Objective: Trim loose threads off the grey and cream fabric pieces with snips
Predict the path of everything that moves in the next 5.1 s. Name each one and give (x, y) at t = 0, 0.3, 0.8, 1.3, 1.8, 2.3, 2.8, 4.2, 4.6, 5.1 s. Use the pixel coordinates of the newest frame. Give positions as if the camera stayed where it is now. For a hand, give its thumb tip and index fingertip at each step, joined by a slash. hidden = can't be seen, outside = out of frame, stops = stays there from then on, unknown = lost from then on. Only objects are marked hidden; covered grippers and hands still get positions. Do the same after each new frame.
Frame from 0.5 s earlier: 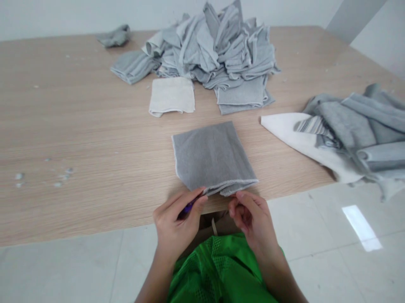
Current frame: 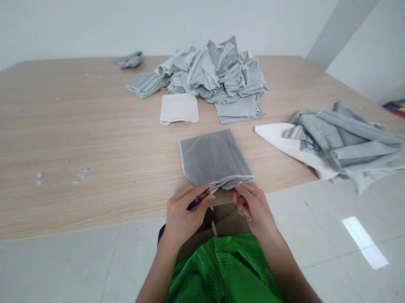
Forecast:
purple thread snips: (198, 201) (215, 199) hidden hidden hidden hidden hidden hidden (217, 202) (222, 185)
left hand: (211, 195)/(212, 186) (225, 194)/(223, 182) (226, 195)/(226, 184) (228, 195)/(227, 185) (228, 195)/(228, 185) (228, 196)/(226, 185) (229, 194)/(228, 182) (228, 193)/(229, 184) (227, 194)/(225, 181) (233, 186)/(235, 181)

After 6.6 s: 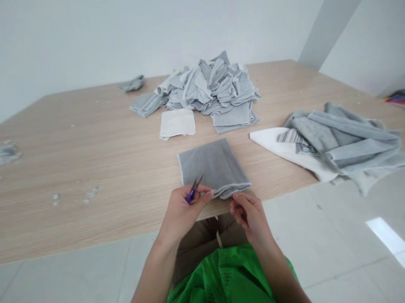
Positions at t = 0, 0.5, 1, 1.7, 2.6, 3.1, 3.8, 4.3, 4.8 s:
folded grey cloth with white edging: (213, 167) (212, 172) (211, 173) (211, 171) (210, 170) (207, 171) (204, 171) (198, 170) (200, 169)
purple thread snips: (193, 191) (44, 216) (31, 204) (148, 209) (192, 203) (196, 192) (193, 191) (193, 190) (190, 191)
left hand: (213, 193)/(211, 196) (76, 205)/(76, 206) (48, 196)/(42, 207) (163, 204)/(172, 189) (203, 204)/(208, 191) (201, 191)/(204, 189) (199, 190)/(202, 186) stops
right hand: (233, 193)/(233, 205) (232, 196)/(235, 208) (232, 198)/(235, 208) (228, 195)/(231, 210) (225, 194)/(231, 206) (227, 195)/(236, 205) (232, 189)/(234, 196) (235, 183)/(214, 184) (208, 187)/(212, 180)

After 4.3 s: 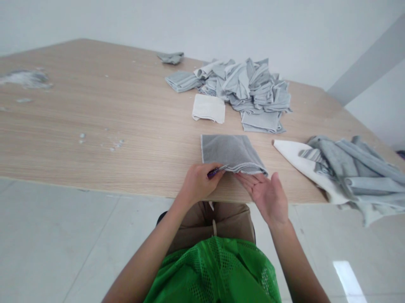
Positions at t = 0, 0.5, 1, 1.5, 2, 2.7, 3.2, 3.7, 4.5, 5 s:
purple thread snips: (215, 172) (213, 171) (212, 170) (213, 169) (212, 172) (194, 180) (201, 178) (205, 179) (186, 187) (193, 193)
left hand: (223, 172)/(224, 170) (223, 170)/(223, 170) (222, 167)/(223, 169) (221, 166)/(222, 167) (222, 169)/(223, 168) (212, 179)/(209, 159) (210, 175)/(214, 171) (210, 180)/(219, 177) (192, 190)/(199, 175) (195, 197)/(202, 183)
right hand: (272, 174)/(245, 170) (238, 171)/(239, 168) (238, 172)/(241, 168) (239, 173)/(239, 169) (243, 173)/(243, 169) (246, 168)/(246, 167) (244, 170)/(243, 167) (212, 172)/(218, 167) (213, 166)/(213, 165) (214, 169)/(214, 163)

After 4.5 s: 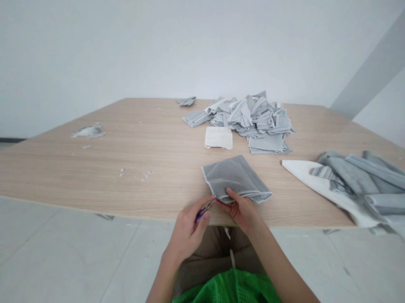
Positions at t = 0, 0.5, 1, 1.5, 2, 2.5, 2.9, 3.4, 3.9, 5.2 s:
purple thread snips: (204, 210) (210, 216) (205, 215) (200, 199) (205, 198) (205, 198) (206, 199) stops
left hand: (209, 213)/(214, 198) (212, 220)/(217, 206) (207, 218)/(211, 202) (204, 204)/(208, 191) (208, 202)/(214, 189) (208, 202)/(214, 189) (209, 202)/(215, 189) (209, 202)/(215, 190) stops

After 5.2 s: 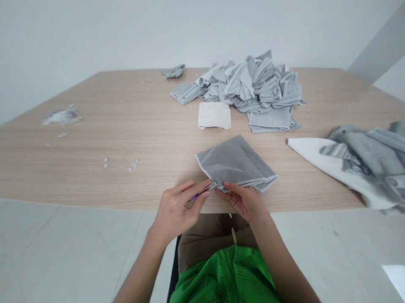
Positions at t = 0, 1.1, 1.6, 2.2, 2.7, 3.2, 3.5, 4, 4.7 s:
purple thread snips: (199, 194) (202, 194) (207, 197) (211, 193) (206, 197) (195, 198) (191, 195) stops
left hand: (206, 194)/(212, 183) (208, 194)/(214, 185) (212, 198)/(217, 186) (210, 199)/(216, 186) (211, 197)/(217, 186) (205, 195)/(209, 186) (200, 195)/(200, 186) stops
right hand: (224, 183)/(226, 170) (223, 185)/(224, 178) (222, 189)/(228, 183) (223, 188)/(224, 185) (222, 188)/(224, 185) (220, 188)/(223, 182) (221, 201)/(221, 185) (239, 196)/(237, 198) (239, 201)/(238, 200)

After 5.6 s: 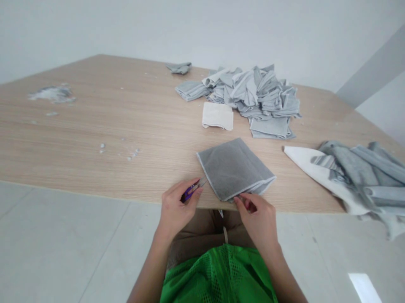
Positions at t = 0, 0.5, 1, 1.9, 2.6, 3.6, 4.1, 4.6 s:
purple thread snips: (191, 190) (191, 191) (194, 193) (198, 195) (192, 188) (191, 189) (191, 191) (198, 193)
left hand: (200, 189)/(200, 182) (200, 189)/(200, 182) (200, 192)/(202, 183) (202, 198)/(203, 185) (196, 189)/(199, 179) (198, 188)/(197, 179) (198, 189)/(199, 179) (205, 193)/(207, 182)
right hand: (237, 199)/(237, 199) (242, 199)/(238, 202) (190, 165)/(190, 170) (131, 148)/(124, 152) (278, 184)/(262, 177) (244, 209)/(233, 199) (223, 200)/(219, 200) (225, 197)/(218, 197)

